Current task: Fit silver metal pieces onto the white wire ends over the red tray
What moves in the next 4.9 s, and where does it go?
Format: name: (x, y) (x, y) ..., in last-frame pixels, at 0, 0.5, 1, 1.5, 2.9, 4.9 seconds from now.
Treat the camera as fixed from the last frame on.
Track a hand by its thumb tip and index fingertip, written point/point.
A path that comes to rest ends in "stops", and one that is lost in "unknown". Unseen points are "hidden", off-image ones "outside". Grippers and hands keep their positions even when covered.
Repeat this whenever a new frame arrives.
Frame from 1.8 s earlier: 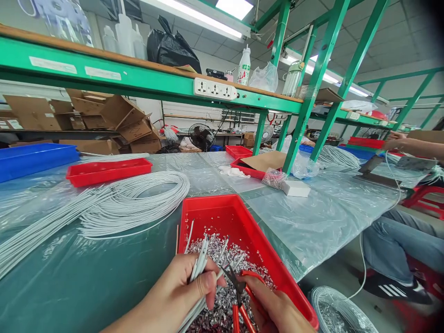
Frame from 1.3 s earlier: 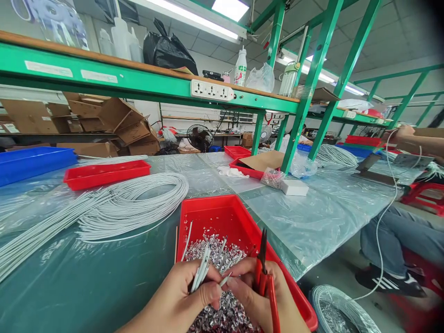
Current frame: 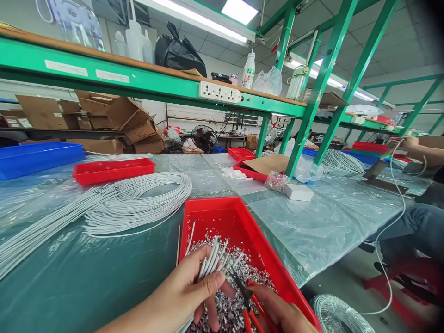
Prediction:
red-handled scissors: hidden hidden (268, 293) (254, 270) (264, 275) hidden
bundle of white wires: (210, 265) (206, 270) (207, 274) (209, 274) (212, 275) (206, 279)
left hand: (229, 268)/(221, 267) (233, 290)/(214, 287) (232, 286)/(221, 296) (239, 308)/(216, 302) (234, 289)/(223, 296) (234, 286)/(227, 308)

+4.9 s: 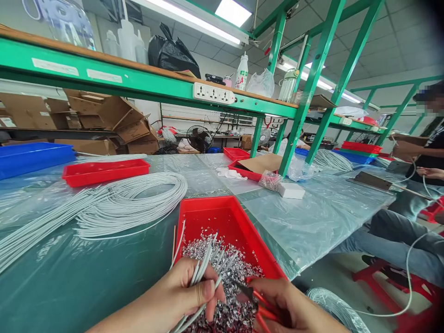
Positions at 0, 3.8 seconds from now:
left hand: (227, 280)/(221, 301) (246, 300)/(227, 299)

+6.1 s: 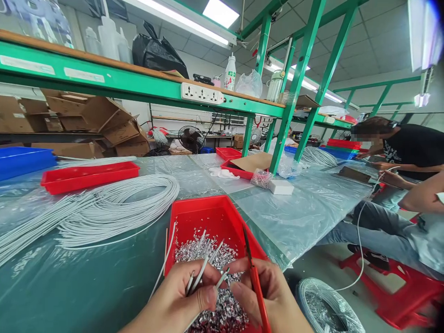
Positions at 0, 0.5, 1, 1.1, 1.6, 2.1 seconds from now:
red-handled scissors: (253, 273) (246, 275) (241, 292) (240, 294) (252, 274) (239, 288)
left hand: (233, 286)/(219, 294) (223, 277)/(215, 278) (226, 282)/(222, 284) (225, 281)/(222, 286) (230, 286)/(216, 292) (224, 273)/(216, 279)
right hand: (229, 285)/(232, 270) (242, 327)/(242, 255) unknown

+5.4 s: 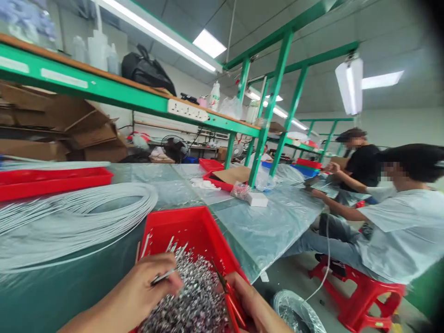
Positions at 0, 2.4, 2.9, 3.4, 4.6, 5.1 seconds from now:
red-handled scissors: (228, 296) hidden hidden (213, 276) (199, 309) hidden
bundle of white wires: (162, 277) (173, 296) hidden hidden (151, 310) outside
left hand: (177, 283)/(172, 299) (193, 271)/(184, 300) unknown

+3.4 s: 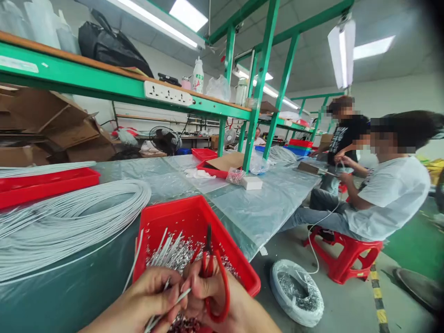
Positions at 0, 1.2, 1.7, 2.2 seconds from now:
red-handled scissors: (209, 262) (199, 292) hidden hidden
bundle of white wires: hidden (147, 302) (142, 329) outside
right hand: (191, 284)/(188, 284) (204, 324)/(198, 272) unknown

